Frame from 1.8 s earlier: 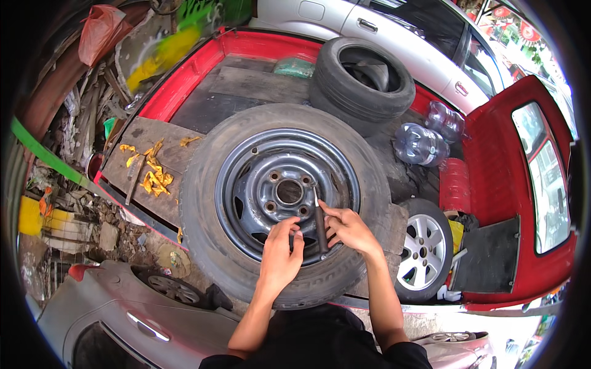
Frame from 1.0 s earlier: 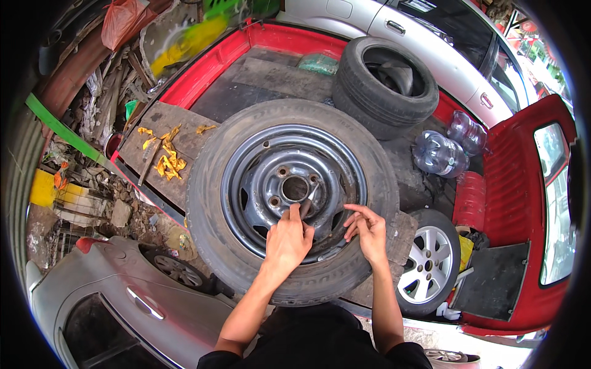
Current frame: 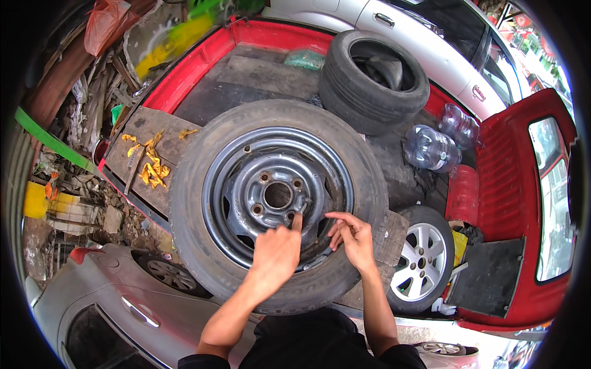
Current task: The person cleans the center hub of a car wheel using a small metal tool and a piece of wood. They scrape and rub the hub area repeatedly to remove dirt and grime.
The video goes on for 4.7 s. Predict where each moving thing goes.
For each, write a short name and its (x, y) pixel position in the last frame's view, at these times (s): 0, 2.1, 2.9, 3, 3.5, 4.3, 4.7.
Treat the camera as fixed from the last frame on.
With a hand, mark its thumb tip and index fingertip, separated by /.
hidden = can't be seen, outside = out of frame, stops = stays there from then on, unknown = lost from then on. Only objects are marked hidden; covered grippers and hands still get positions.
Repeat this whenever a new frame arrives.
small metal brush tool with dark handle: (301, 212) (283, 237) (290, 224) (280, 236) (286, 220) (298, 221) (300, 216)
left hand: (286, 244)/(293, 213) (264, 256)/(282, 234) (275, 247)/(289, 225) (266, 256)/(282, 233) (286, 232)/(286, 212) (291, 243)/(293, 219) (293, 237)/(294, 212)

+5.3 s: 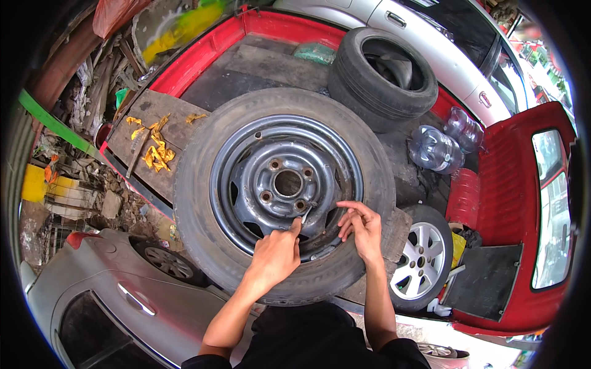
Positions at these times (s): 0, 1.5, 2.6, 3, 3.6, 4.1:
small metal brush tool with dark handle: (302, 221) (317, 199) (313, 210) (307, 216) (311, 199) (306, 190)
left hand: (294, 239)/(299, 215) (311, 231)/(310, 201) (304, 243)/(305, 216) (294, 249)/(297, 217) (296, 235)/(300, 200) (287, 221)/(296, 189)

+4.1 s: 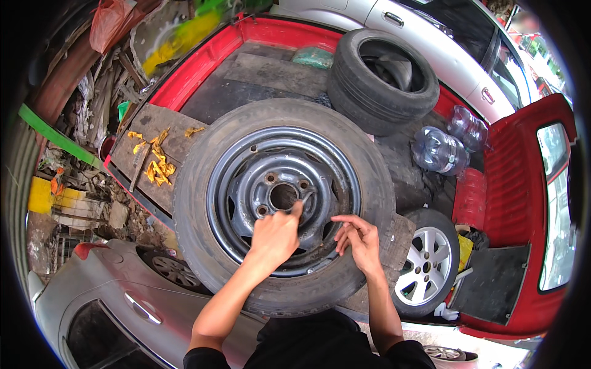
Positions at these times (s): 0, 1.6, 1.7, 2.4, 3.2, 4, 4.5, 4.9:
left hand: (285, 233)/(294, 202) (290, 241)/(292, 208) (291, 236)/(292, 208) (294, 232)/(299, 201) (280, 222)/(288, 203) (284, 210)/(285, 202) (284, 208)/(288, 201) (280, 213)/(282, 208)

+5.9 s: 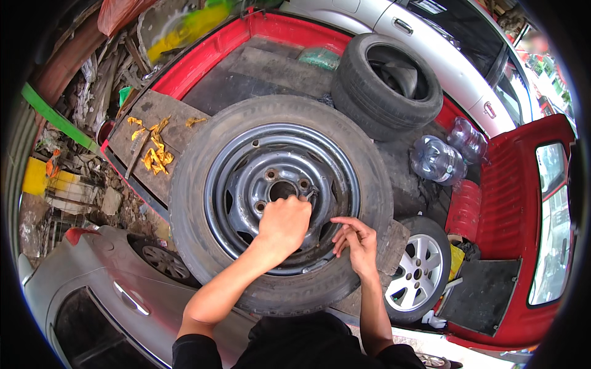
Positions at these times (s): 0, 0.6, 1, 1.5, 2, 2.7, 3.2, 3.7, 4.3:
small metal brush tool with dark handle: (309, 197) (302, 204) (283, 216) (275, 209) (300, 213) (297, 191) (270, 221) (277, 211) (258, 233)
left hand: (296, 218)/(296, 211) (291, 221)/(291, 210) (277, 227)/(284, 200) (293, 189)/(290, 219) (324, 199)/(306, 222) (321, 182)/(304, 205) (299, 207)/(286, 232) (298, 196)/(283, 223) (276, 216)/(265, 236)

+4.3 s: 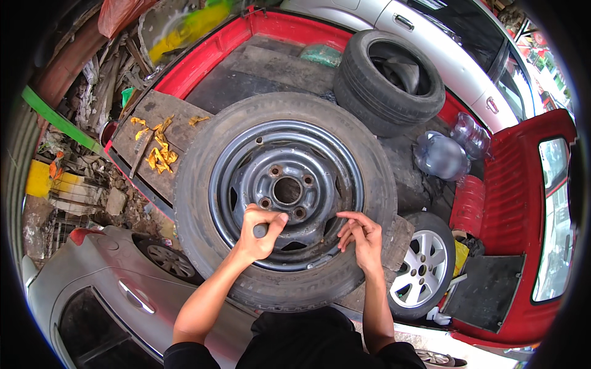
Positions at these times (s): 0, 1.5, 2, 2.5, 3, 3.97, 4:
small metal brush tool with dark handle: (262, 230) (190, 226) (129, 216) (138, 217) (157, 204) (160, 170) (159, 169)
left hand: (280, 212)/(270, 232) (183, 237)/(180, 228) (120, 219)/(119, 215) (145, 221)/(137, 221) (159, 225)/(154, 222) (152, 170)/(149, 165) (151, 169)/(149, 165)
right hand: (352, 224)/(338, 214) (327, 221)/(313, 217) (210, 227)/(200, 221) (155, 217)/(155, 218) (162, 203)/(164, 203) (161, 170)/(168, 169) (161, 170)/(168, 169)

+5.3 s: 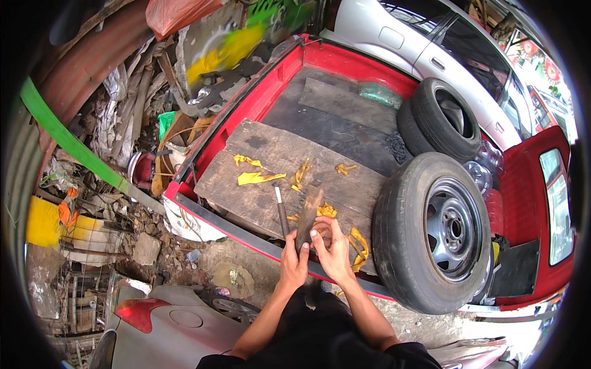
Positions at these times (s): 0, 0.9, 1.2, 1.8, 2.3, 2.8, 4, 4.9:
wooden-handled wire brush: (307, 220) (446, 259) (458, 257) (451, 237) (450, 232) (454, 212) (453, 239) (458, 247)
left hand: (306, 243)/(298, 230) (400, 269)/(401, 269) (408, 259)/(409, 261) (430, 250)/(429, 253) (431, 245)/(431, 248) (427, 244)/(427, 247) (427, 240)/(427, 244) (425, 239)/(426, 243)
right hand: (311, 232)/(317, 220) (431, 262)/(430, 249) (448, 258)/(448, 250) (446, 249)/(449, 237) (443, 243)/(447, 227) (447, 226)/(452, 210) (452, 252)/(446, 234) (463, 256)/(453, 243)

